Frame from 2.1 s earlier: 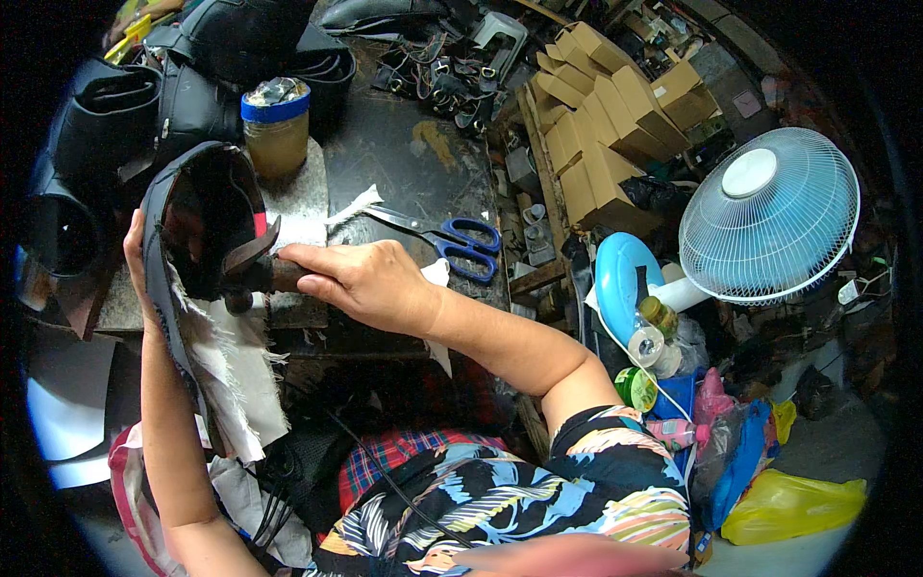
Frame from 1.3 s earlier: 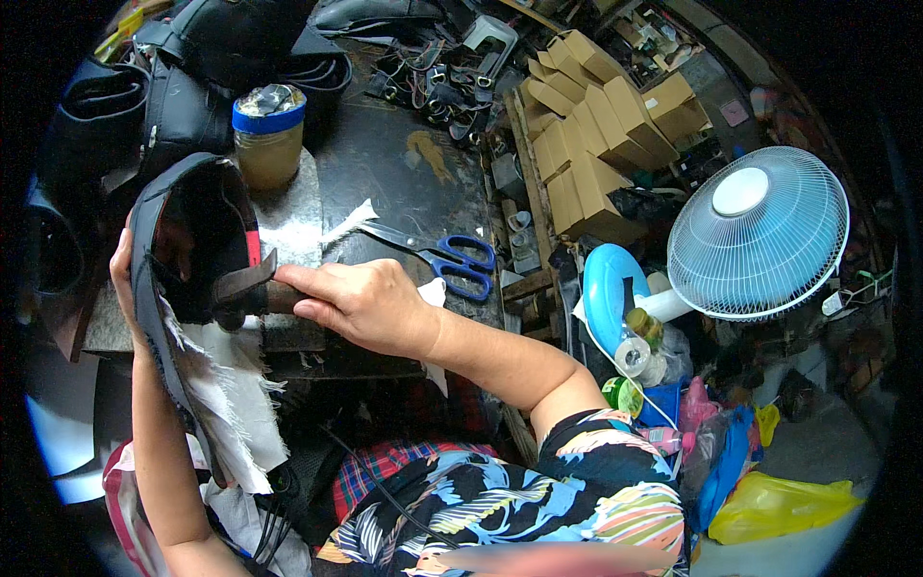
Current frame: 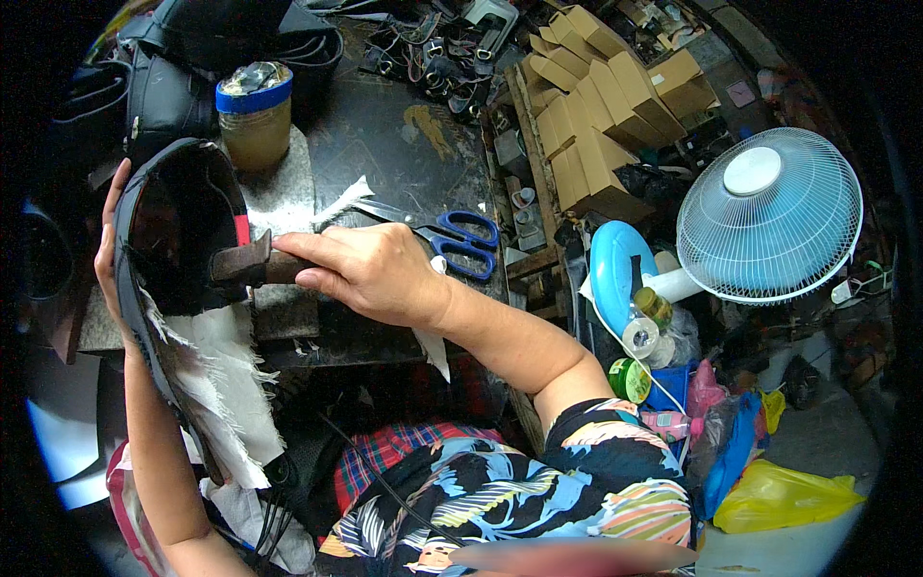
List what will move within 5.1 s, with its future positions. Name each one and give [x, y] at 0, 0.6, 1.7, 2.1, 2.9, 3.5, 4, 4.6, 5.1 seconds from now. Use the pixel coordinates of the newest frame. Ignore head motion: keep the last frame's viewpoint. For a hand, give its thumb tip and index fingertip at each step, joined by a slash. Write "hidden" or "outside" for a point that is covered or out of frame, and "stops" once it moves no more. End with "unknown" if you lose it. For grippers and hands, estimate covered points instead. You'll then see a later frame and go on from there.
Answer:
black leather shoe upper with white lining: [182, 281] [193, 283] [228, 276] [218, 293] [218, 305] [267, 279] [268, 281] [273, 288] [281, 281]
cobbler's hammer: [277, 265] [269, 276] [359, 163] [343, 154] [386, 194] [458, 160] stops
triangular white fabric scrap: [434, 335] [434, 335] [434, 335] [434, 335] [434, 335] [434, 335] [434, 335] [434, 335] [454, 332]
left hand: [117, 211]/[126, 167] [114, 236]/[130, 180] [122, 222]/[131, 176] [125, 218]/[140, 167] [117, 211]/[154, 167] [179, 187]/[199, 164] [272, 314]/[258, 247] [250, 376]/[262, 319] [264, 336]/[297, 297]
right hand: [300, 282]/[283, 239] [295, 290]/[278, 248] [382, 189]/[363, 146] [344, 205]/[328, 151] [402, 209]/[393, 175] [303, 278]/[272, 220] [319, 314]/[287, 238] [348, 311]/[304, 262] [459, 285]/[441, 272]

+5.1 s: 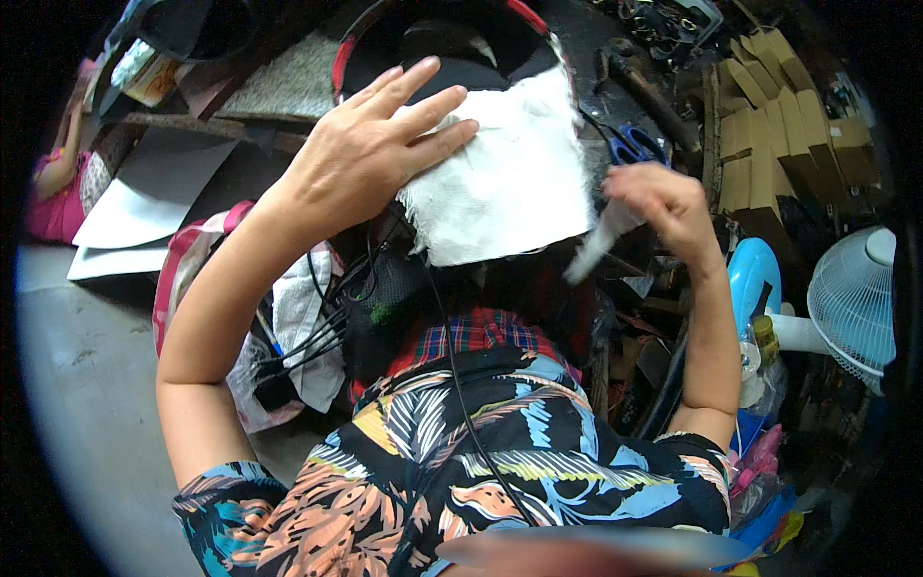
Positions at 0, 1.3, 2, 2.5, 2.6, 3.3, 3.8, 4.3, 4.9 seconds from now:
black leather shoe upper with white lining: [469, 101] [450, 132] [511, 160] [495, 167] [499, 162] [470, 175] [469, 178] [467, 182] [445, 192]
blue-handled scissors: [620, 141] [647, 183] [665, 201] [664, 221] [670, 212] [661, 199] [656, 184] [667, 208] [673, 226]
triangular white fabric scrap: [603, 238] [621, 206] stops
left hand: [426, 144]/[478, 121] [408, 71]/[424, 26] [468, 87]/[499, 38] [464, 106]/[501, 63] [468, 108]/[507, 68] [454, 118]/[488, 88] [461, 113]/[495, 83] [457, 123]/[495, 90] [437, 139]/[472, 118]
right hand: [625, 196]/[611, 181] [617, 217]/[634, 186] [653, 240]/[619, 201] [620, 238]/[630, 211] [625, 240]/[635, 212] [631, 243]/[634, 208] [634, 202]/[674, 186] [632, 240]/[657, 204] [644, 270]/[659, 230]

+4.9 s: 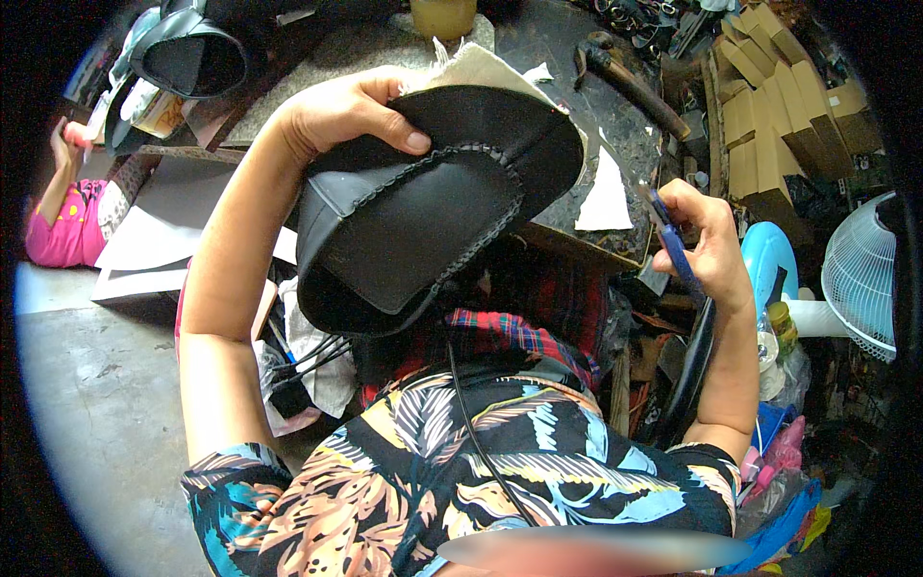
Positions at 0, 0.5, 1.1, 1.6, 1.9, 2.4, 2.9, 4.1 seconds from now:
black leather shoe upper with white lining: [433, 202] [426, 203] [425, 199] [430, 181] [438, 174] [443, 172] [448, 174] [446, 180]
blue-handled scissors: [658, 213] [652, 234] [648, 217] [657, 215] [652, 212] [650, 219] [656, 220] [669, 236]
left hand: [419, 153]/[453, 129] [416, 157]/[450, 130] [429, 162]/[480, 135] [451, 152]/[491, 119] [441, 139]/[461, 114] [458, 139]/[502, 110] [453, 136]/[538, 77] [453, 141]/[556, 48]
right hand: [640, 263]/[654, 220] [643, 281]/[645, 244] [640, 260]/[661, 219] [647, 245]/[668, 218] [641, 245]/[665, 214] [636, 257]/[664, 219] [646, 264]/[671, 230] [660, 281]/[677, 255]

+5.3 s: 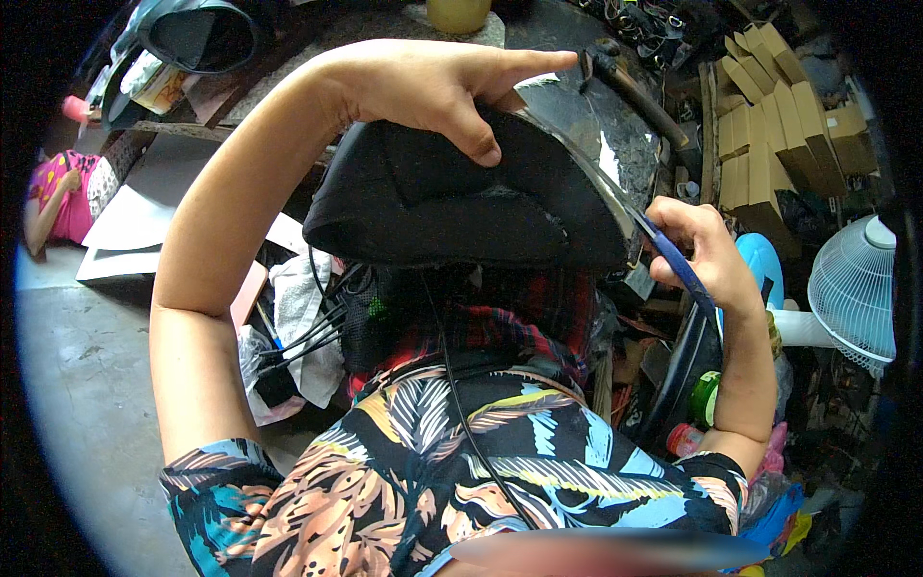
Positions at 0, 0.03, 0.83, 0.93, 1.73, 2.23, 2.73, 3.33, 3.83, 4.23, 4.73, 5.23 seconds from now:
black leather shoe upper with white lining: [469, 195] [469, 195] [492, 58] [492, 58] [492, 58] [492, 58] [492, 58] [480, 46] hidden hidden hidden hidden
blue-handled scissors: [649, 231] [646, 228] [623, 136] [615, 138] [780, 200] [678, 184] [725, 158] [669, 144] [590, 132] stops
left hand: [476, 157]/[564, 58] [479, 160]/[564, 60] [382, 41]/outside [376, 31]/outside [374, 22]/outside [390, 21]/outside [395, 9]/outside [382, 10]/outside [385, 12]/outside [377, 11]/outside outside [366, 16]/outside
right hand: [637, 271]/[655, 249] [635, 270]/[653, 250] [613, 141]/[600, 158] [605, 147]/[597, 158] [797, 204]/[767, 186] [677, 177]/[674, 173] [722, 159]/[712, 159] [530, 181]/[528, 120] unknown

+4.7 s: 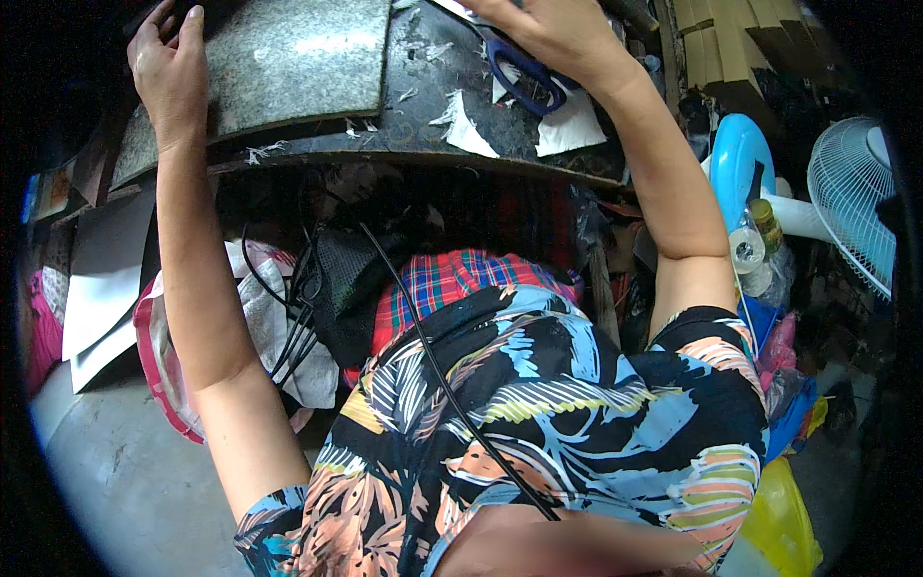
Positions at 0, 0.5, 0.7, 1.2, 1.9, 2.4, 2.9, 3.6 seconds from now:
glue jar with blue rim: outside outside outside outside outside outside outside [283, 29]
triangular white fabric scrap: [570, 127] [570, 127] [570, 127] [545, 112] [448, 146] [580, 246] hidden hidden
small frayed white fabric scrap: [464, 127] [464, 127] [464, 127] [464, 127] [410, 119] [561, 246] hidden hidden
left hand: [195, 7]/[170, 0] [219, 22]/[200, 11] [217, 26]/[200, 17] [231, 17]/[207, 9] [243, 33]/[218, 26] [248, 32]/[227, 23] [249, 27]/[221, 22] [270, 37]/outside
right hand: outside [525, 21]/outside [556, 94]/[582, 50] [549, 106]/[553, 94] [436, 158]/[421, 100] [568, 251]/[559, 210] outside [311, 64]/outside

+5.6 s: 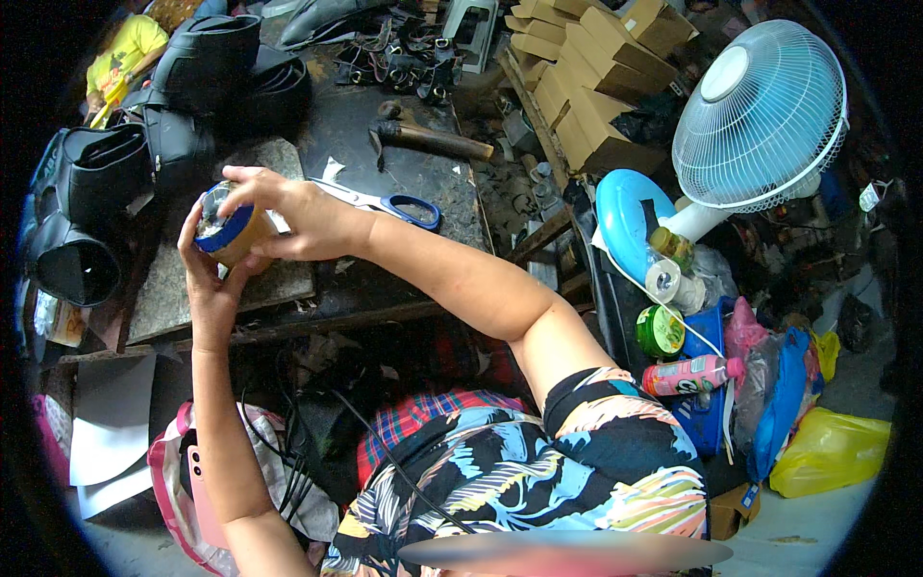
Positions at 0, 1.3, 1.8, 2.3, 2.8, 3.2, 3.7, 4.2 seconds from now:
glue jar with blue rim: [234, 225] [253, 190] [252, 191] [260, 187] [311, 100] [303, 105] stops
left hand: [255, 254]/[198, 201] [215, 184]/[197, 173] [207, 192]/[188, 171] [221, 173]/[226, 145] [266, 157]/[257, 150] [290, 164]/[275, 157] [283, 170]/[275, 166] [288, 172]/[279, 167]
right hand: [255, 249]/[229, 201] [241, 143]/[232, 154] [242, 138]/[236, 152] [274, 224]/[267, 147] [313, 113]/[333, 52] [319, 64]/[341, 51] [319, 41]/[322, 31] [382, 84]/[401, 52]

